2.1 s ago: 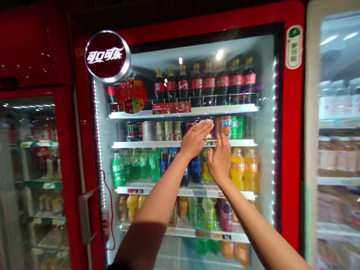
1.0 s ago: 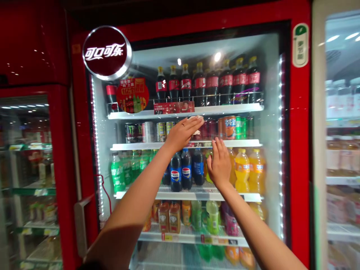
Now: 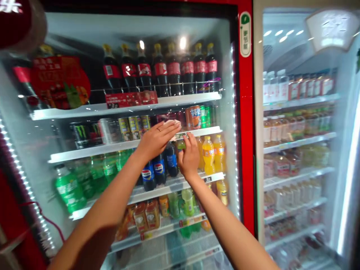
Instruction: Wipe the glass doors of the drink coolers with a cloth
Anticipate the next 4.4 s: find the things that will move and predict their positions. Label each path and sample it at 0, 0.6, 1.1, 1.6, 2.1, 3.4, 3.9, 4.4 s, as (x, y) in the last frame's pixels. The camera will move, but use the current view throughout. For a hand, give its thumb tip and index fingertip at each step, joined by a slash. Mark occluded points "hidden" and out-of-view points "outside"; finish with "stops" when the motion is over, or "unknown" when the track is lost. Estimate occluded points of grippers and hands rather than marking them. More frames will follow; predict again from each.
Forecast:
small white cloth: (174, 125) (156, 130) (152, 137) (138, 123) (124, 113) (103, 124) (85, 120) (71, 130)
left hand: (167, 137)/(183, 127) (148, 142)/(164, 131) (140, 148)/(159, 141) (133, 138)/(146, 124) (121, 129)/(130, 109) (100, 137)/(109, 123) (83, 133)/(92, 118) (67, 141)/(81, 131)
right hand: (184, 150)/(185, 134) (176, 156)/(172, 139) (171, 155)/(165, 140) (145, 155)/(143, 139) (143, 156)/(137, 142) (122, 160)/(109, 145) (121, 164)/(104, 150) (123, 163)/(106, 150)

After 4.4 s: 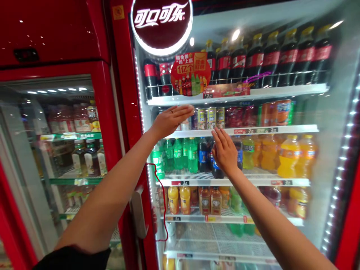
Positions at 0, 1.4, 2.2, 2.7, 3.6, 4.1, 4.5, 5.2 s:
small white cloth: (188, 112) (177, 110) (161, 113) (156, 119) (144, 116) (132, 118) (131, 124) (128, 131)
left hand: (180, 121)/(197, 113) (174, 122)/(184, 104) (161, 126)/(165, 108) (155, 131)/(159, 112) (142, 124)/(149, 108) (132, 122)/(136, 108) (132, 129)/(117, 108) (140, 155)/(133, 144)
right hand: (214, 146)/(214, 131) (195, 144)/(192, 131) (193, 145)/(192, 132) (189, 147)/(187, 134) (184, 149)/(177, 137) (160, 144)/(147, 129) (132, 132)/(127, 118) (137, 131)/(127, 127)

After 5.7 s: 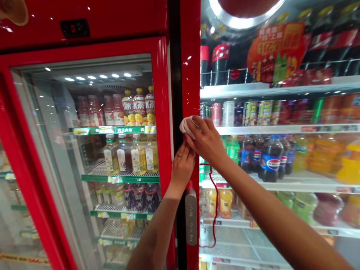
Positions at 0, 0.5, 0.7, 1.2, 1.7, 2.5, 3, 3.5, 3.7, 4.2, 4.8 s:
small white cloth: (187, 126) (196, 128) (196, 121) (199, 119) (208, 121) (223, 128) (227, 133) (232, 133) (235, 123) (247, 124) (244, 125)
left hand: (191, 154)/(195, 142) (189, 156)/(196, 143) (189, 157)/(195, 144) (189, 157)/(196, 144) (196, 157)/(203, 143) (202, 158)/(212, 145) (201, 158)/(213, 146) (213, 162)/(226, 150) (212, 163)/(225, 150) (211, 163)/(227, 152) (212, 163)/(228, 151)
right hand: (190, 132)/(183, 121) (201, 129)/(190, 126) (202, 123)/(191, 120) (206, 122)/(195, 117) (211, 124)/(201, 119) (227, 132)/(217, 126) (232, 136)/(223, 129) (236, 135)/(227, 129) (239, 126)/(230, 120) (249, 126)/(241, 120) (246, 128)/(240, 121)

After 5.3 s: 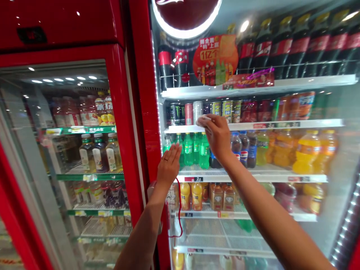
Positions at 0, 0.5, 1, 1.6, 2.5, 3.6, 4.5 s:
small white cloth: (202, 121) (206, 125) (215, 126) (221, 123) (227, 132) (239, 133) (247, 136)
left hand: (173, 159)/(180, 147) (174, 160)/(181, 148) (177, 160)/(186, 148) (200, 157)/(211, 145) (200, 158)/(212, 146) (222, 162)/(238, 149) (223, 160)/(238, 146)
right hand: (204, 125)/(196, 120) (209, 130)/(201, 121) (219, 132)/(210, 123) (226, 128)/(217, 119) (232, 137)/(222, 131) (245, 136)/(234, 132) (248, 146)/(252, 127)

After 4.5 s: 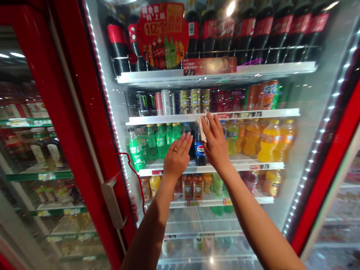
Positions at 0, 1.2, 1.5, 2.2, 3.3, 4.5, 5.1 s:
small white cloth: (202, 127) (205, 128) (199, 123) (204, 128) (215, 120) (232, 125) (239, 125)
left hand: (184, 152)/(192, 138) (183, 153)/(193, 138) (182, 152)/(193, 138) (182, 152)/(194, 138) (182, 152)/(194, 138) (217, 152)/(232, 138) (217, 152)/(235, 137)
right hand: (207, 137)/(203, 117) (214, 138)/(207, 121) (207, 133)/(197, 116) (213, 138)/(205, 123) (222, 130)/(212, 114) (241, 135)/(233, 120) (248, 134)/(241, 120)

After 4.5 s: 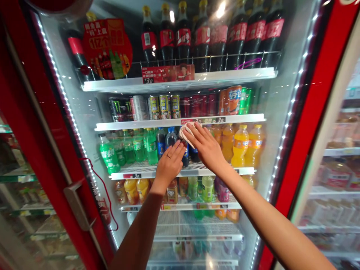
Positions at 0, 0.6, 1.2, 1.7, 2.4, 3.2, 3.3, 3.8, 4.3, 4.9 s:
small white cloth: (186, 133) (192, 132) (198, 127) (213, 122) (225, 130) (246, 122) (244, 116) (250, 123) (253, 128) (263, 122)
left hand: (178, 158)/(186, 145) (177, 158)/(187, 145) (177, 158)/(187, 145) (177, 157)/(187, 145) (210, 155)/(223, 140) (209, 155)/(224, 142) stops
right hand: (198, 142)/(183, 128) (204, 141)/(190, 128) (210, 137)/(197, 123) (221, 133)/(214, 117) (233, 139)/(225, 125) (255, 132)/(249, 117) (252, 128)/(248, 111) (258, 136)/(260, 117) (262, 139)/(257, 122) (265, 137)/(264, 117)

